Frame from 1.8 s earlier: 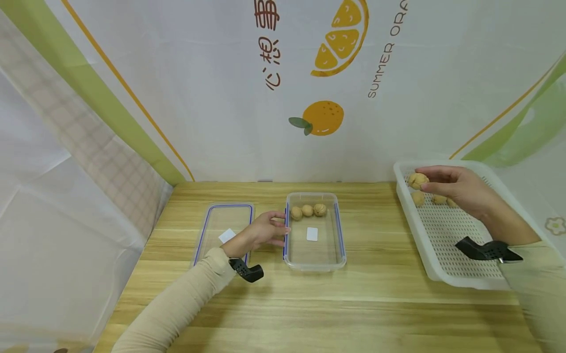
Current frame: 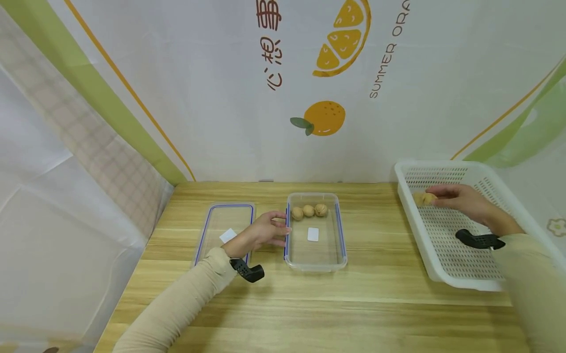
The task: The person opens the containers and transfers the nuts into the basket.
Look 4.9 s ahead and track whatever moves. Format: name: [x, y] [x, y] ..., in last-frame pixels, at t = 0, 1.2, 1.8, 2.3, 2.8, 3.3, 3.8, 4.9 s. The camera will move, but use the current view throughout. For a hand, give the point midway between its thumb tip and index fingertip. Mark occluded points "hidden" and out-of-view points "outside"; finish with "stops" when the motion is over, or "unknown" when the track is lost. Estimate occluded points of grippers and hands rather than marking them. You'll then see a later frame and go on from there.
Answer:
walnut: [428, 199] [422, 212] stops
right hand: [427, 197] [416, 213] [416, 212] [420, 207] [435, 192] [435, 189] [418, 189] [362, 202]

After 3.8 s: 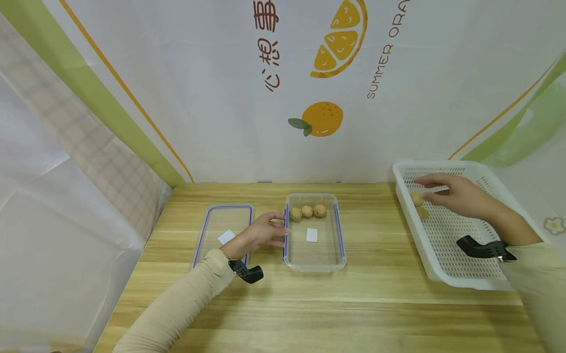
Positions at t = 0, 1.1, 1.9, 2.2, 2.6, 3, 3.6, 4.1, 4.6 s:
right hand: [416, 189] [361, 203] [325, 208] [317, 207] [307, 206] [299, 210] [292, 213] stops

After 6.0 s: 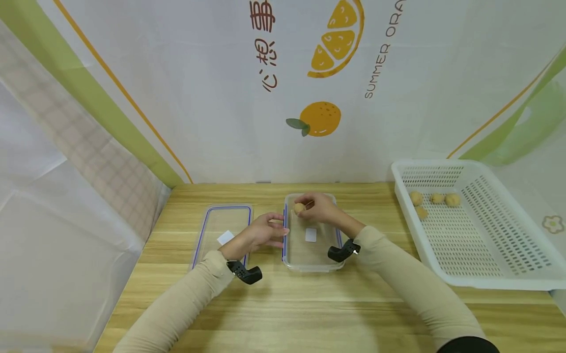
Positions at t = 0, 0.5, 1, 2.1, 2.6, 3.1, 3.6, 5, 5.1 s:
walnut: [299, 208] [302, 207] [306, 204] [329, 194] [353, 186] [382, 179] [414, 175] [438, 199] [438, 201]
right hand: [293, 209] [296, 208] [298, 206] [323, 194] [346, 185] [376, 177] [411, 174] [433, 198] [433, 201]

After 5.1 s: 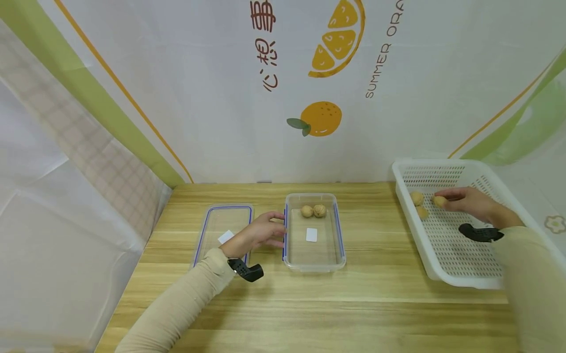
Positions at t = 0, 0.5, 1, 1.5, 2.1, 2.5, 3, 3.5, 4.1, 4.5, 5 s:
walnut: [440, 201] [438, 209] [438, 210] stops
right hand: [434, 201] [433, 208] [434, 210] [435, 209] [444, 194] [447, 191] [434, 190] [408, 192] [372, 196] [350, 199] [323, 201]

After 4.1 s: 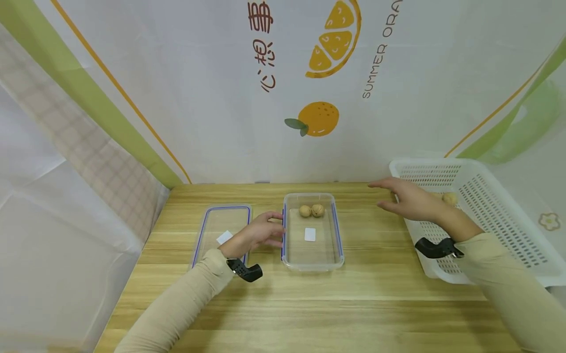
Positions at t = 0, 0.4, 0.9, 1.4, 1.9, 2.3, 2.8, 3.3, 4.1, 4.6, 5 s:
walnut: [305, 211] [305, 211] [305, 211] [305, 211] [305, 210] [302, 210] [298, 211] [297, 211] [296, 211] [302, 203] [307, 199]
right hand: [369, 195] [347, 199] [321, 200] [303, 204] [297, 215] [297, 217] [294, 212] [294, 213] [291, 212] [296, 203] [301, 199]

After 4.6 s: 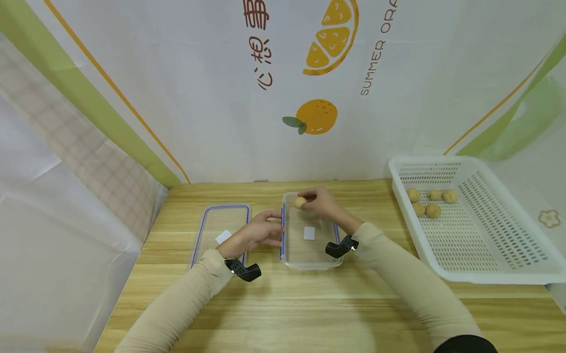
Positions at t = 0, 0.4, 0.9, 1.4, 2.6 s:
walnut: [301, 202] [305, 198] [314, 191] [335, 181] [411, 167]
right hand: [295, 202] [300, 198] [310, 191] [331, 181] [405, 165]

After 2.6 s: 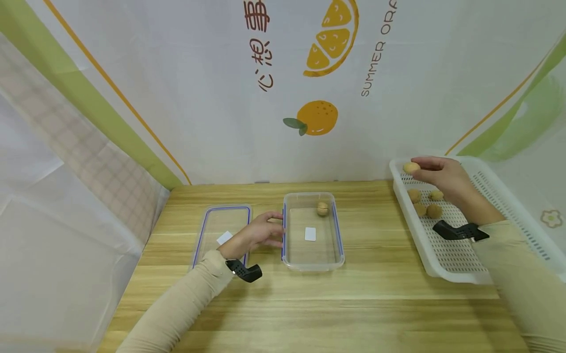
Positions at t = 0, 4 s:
walnut: [411, 168] [457, 211]
right hand: [406, 165] [456, 193]

